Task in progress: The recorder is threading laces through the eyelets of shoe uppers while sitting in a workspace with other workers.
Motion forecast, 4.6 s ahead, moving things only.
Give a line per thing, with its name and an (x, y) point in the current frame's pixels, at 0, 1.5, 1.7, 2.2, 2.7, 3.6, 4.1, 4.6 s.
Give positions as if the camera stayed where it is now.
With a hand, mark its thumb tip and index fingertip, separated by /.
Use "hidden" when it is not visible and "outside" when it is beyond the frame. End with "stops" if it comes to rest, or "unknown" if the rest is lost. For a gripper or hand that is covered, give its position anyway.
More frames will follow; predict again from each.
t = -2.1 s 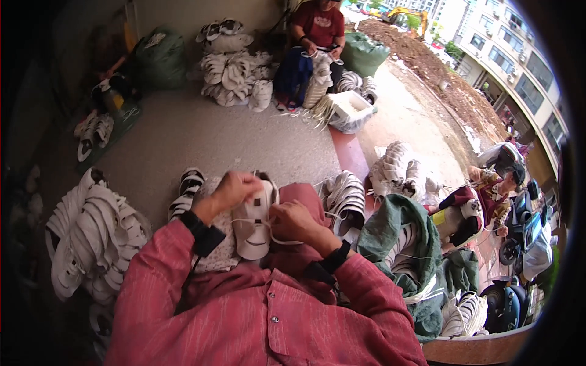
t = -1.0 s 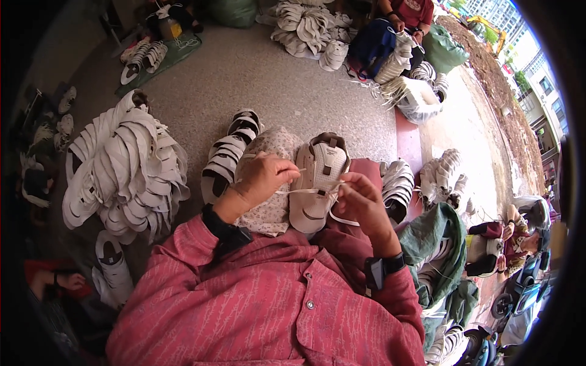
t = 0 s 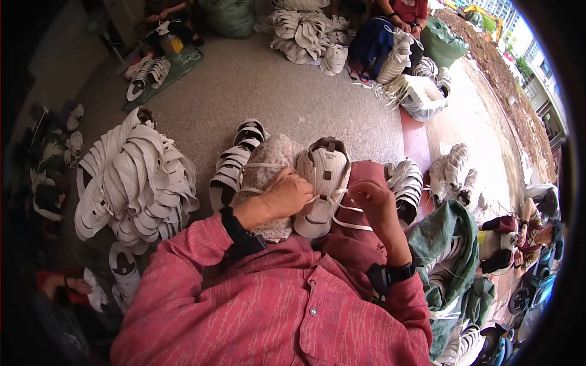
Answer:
white flat shoelace: (331, 198) (335, 195) (335, 196) (332, 202) (328, 201) (321, 202) (354, 185) (396, 163)
left hand: (309, 196)/(303, 195) (320, 192)/(314, 188) (321, 189)/(318, 183) (329, 182)/(328, 184) (322, 184)/(326, 182) (314, 247)/(324, 231) (311, 245)/(318, 230) (330, 221)/(340, 206)
right hand: (354, 194)/(353, 191) (375, 118)/(372, 116) (368, 138)/(364, 136) (353, 169)/(350, 163) (329, 181)/(329, 178) (395, 117)/(388, 120) unknown

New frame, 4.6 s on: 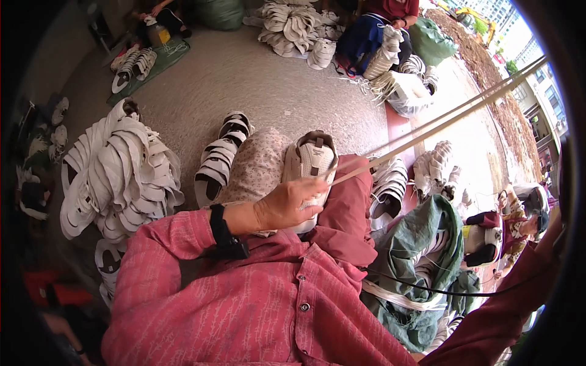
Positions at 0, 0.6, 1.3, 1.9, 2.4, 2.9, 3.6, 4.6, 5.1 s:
white flat shoelace: (385, 157) (318, 189) (312, 186) (312, 193) (313, 189) (311, 178) (311, 178) (311, 178) (316, 188)
left hand: (318, 214)/(328, 199) (240, 154)/(252, 165) (294, 186)/(294, 176) (304, 194)/(303, 189) (249, 160)/(252, 153) (96, 125)/(114, 106) (86, 167)/(76, 157) (56, 163)/(68, 145) (254, 136)/(259, 133)
right hand: (549, 102)/(545, 99) (498, 186)/(498, 191) (340, 189)/(338, 184) (330, 196)/(332, 200) (377, 197)/(381, 209) (385, 186)/(386, 176) (368, 180)/(374, 172) (375, 185)/(380, 171) (366, 181)/(365, 177)

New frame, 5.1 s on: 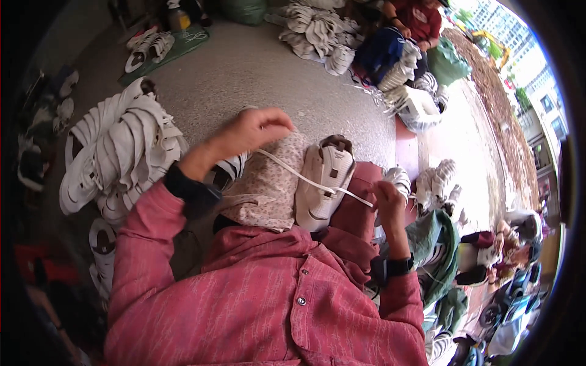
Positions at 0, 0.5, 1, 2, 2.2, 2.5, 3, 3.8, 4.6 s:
white shoe upper with brown trim: (325, 182) (325, 186) (321, 189) (320, 189) (323, 183) (323, 183) (326, 182) (325, 179) (339, 183)
white flat shoelace: (330, 190) (330, 191) (338, 187) (330, 192) (330, 185) (304, 157) (326, 184) (335, 185) (352, 196)
left hand: (283, 131)/(287, 130) (335, 184)/(338, 178) (332, 187)/(334, 183) (333, 186)/(334, 182) (324, 141)/(322, 139) (223, 32)/(220, 30) (302, 193)/(299, 194) (311, 236)/(319, 221) (330, 175)/(331, 191)
right hand: (377, 189)/(376, 185) (345, 198)/(344, 199) (344, 191)/(348, 181) (339, 192)/(347, 180) (344, 191)/(349, 179) (345, 189)/(349, 178) (369, 195)/(370, 191) (339, 113)/(344, 115) (428, 240)/(429, 239)

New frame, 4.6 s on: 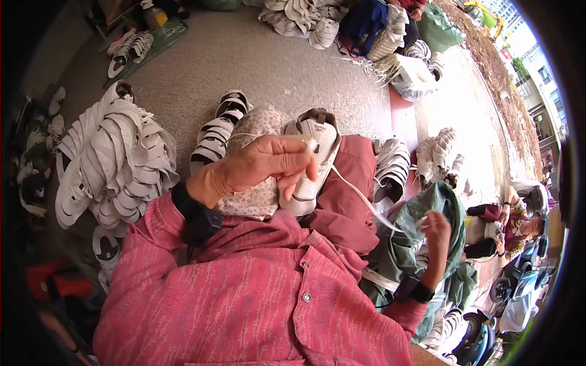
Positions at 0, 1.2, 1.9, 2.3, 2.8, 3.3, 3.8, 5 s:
white flat shoelace: (337, 174) (295, 162) (307, 169) (310, 171) (297, 171) (325, 167) (332, 159) (309, 158)
left hand: (300, 153)/(306, 171) (220, 114)/(228, 116) (295, 162)/(286, 164) (293, 161)/(308, 144) (293, 163)/(300, 150) (304, 172)/(300, 162) (301, 175)/(302, 166) (206, 133)/(209, 143)
right hand: (431, 216)/(431, 215) (311, 170)/(322, 164) (312, 177)/(316, 168) (324, 169)/(327, 163) (308, 164)/(305, 158) (369, 124)/(363, 125) (492, 144)/(492, 142) (428, 162)/(426, 160)

